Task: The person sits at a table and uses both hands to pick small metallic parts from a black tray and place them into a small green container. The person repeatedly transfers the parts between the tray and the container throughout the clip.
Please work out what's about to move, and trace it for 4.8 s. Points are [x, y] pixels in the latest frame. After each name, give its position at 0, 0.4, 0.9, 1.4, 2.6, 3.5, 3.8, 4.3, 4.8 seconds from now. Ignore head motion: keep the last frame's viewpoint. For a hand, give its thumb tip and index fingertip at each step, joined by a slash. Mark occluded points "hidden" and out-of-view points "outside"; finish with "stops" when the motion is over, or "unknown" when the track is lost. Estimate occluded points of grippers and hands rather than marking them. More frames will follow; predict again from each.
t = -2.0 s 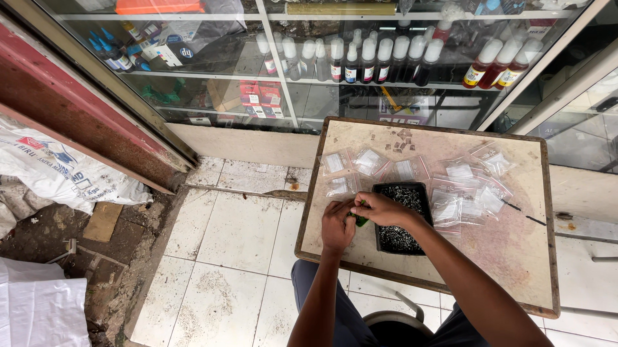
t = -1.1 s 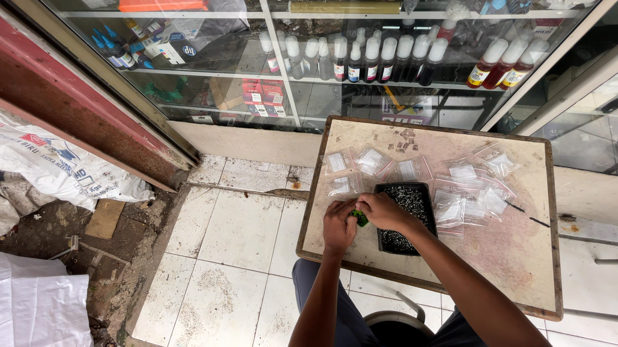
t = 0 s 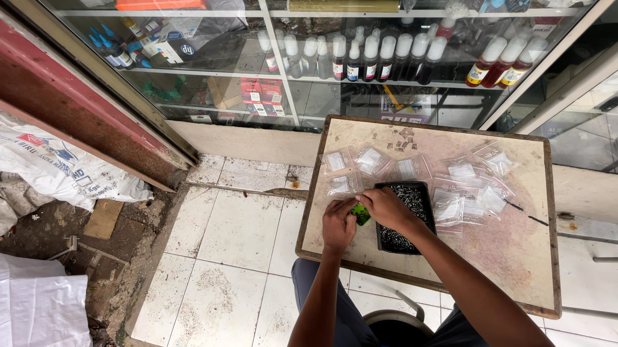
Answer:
right hand: [360, 190]/[360, 199] [361, 193]/[358, 199] [359, 197]/[355, 199] [370, 201]/[366, 201] [363, 198]/[356, 204] [362, 200]/[362, 198] [371, 201]/[364, 193] [361, 202]/[358, 202] [357, 203]/[361, 199]

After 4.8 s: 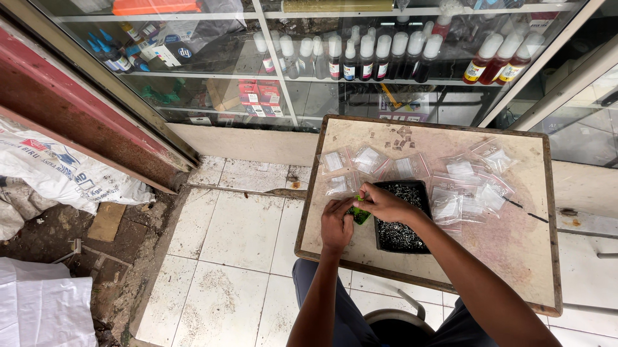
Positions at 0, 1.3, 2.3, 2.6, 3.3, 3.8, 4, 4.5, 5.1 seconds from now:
right hand: [356, 203]/[360, 199] [368, 200]/[362, 195] [363, 201]/[360, 199] [363, 204]/[360, 199] [360, 197]/[350, 181] [362, 196]/[350, 183] [361, 197]/[350, 183] [364, 196]/[349, 181] [370, 200]/[353, 181]

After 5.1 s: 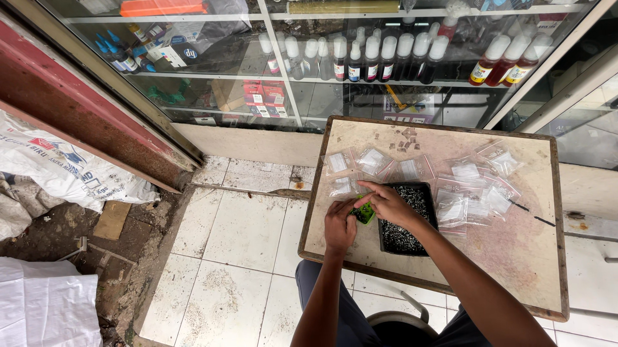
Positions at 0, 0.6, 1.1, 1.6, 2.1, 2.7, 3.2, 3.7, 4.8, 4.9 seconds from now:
right hand: [373, 202]/[356, 182] [370, 202]/[355, 193] [368, 203]/[359, 200] [365, 200]/[361, 199] [360, 206]/[368, 198] [378, 204]/[368, 191] [371, 200]/[364, 188] [368, 201]/[360, 189] [375, 204]/[367, 188] [374, 205]/[366, 188]

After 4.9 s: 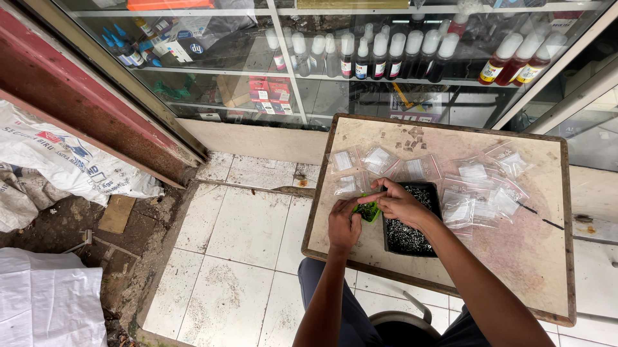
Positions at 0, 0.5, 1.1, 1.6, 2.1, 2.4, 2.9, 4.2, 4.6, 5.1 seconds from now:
right hand: [379, 204]/[371, 187] [375, 203]/[371, 190] [375, 206]/[365, 188] [376, 209]/[360, 179] [374, 205]/[365, 170] [376, 204]/[366, 172] [372, 199]/[366, 169] [370, 198]/[362, 174] [369, 201]/[359, 173] [373, 201]/[368, 176]

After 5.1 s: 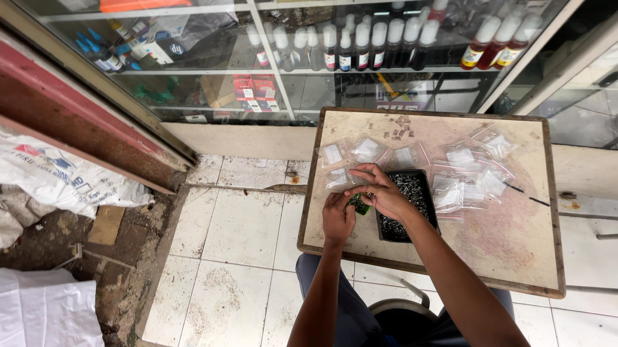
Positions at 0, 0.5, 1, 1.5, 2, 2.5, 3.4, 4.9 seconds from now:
left hand: [348, 201]/[355, 192] [349, 202]/[358, 192] [350, 205]/[358, 194] [353, 200]/[360, 194] [355, 200]/[360, 191] [354, 201]/[360, 193] [343, 183]/[354, 173] [338, 212]/[346, 199]
right hand: [365, 191]/[359, 167] [366, 188]/[363, 169] [366, 187]/[364, 170] [367, 194]/[362, 176] [370, 185]/[358, 178] [371, 192]/[359, 177] [369, 202]/[350, 188] [382, 199]/[362, 179]

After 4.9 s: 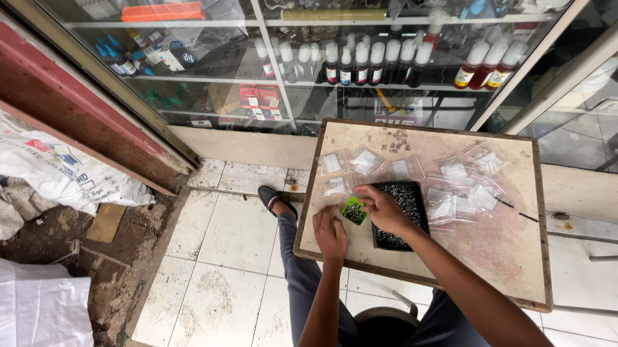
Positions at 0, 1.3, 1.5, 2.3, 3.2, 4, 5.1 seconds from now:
left hand: [330, 217]/[338, 205] [385, 224]/[394, 220] [387, 226]/[392, 219] [392, 222]/[397, 215] [338, 219]/[332, 207] [391, 224]/[391, 221] [392, 221]/[389, 222]
right hand: [372, 207]/[354, 187] [408, 233]/[404, 224] [407, 232]/[406, 228] [411, 229]/[407, 224] [396, 207]/[392, 200] [399, 222]/[397, 219] [397, 225]/[398, 223]

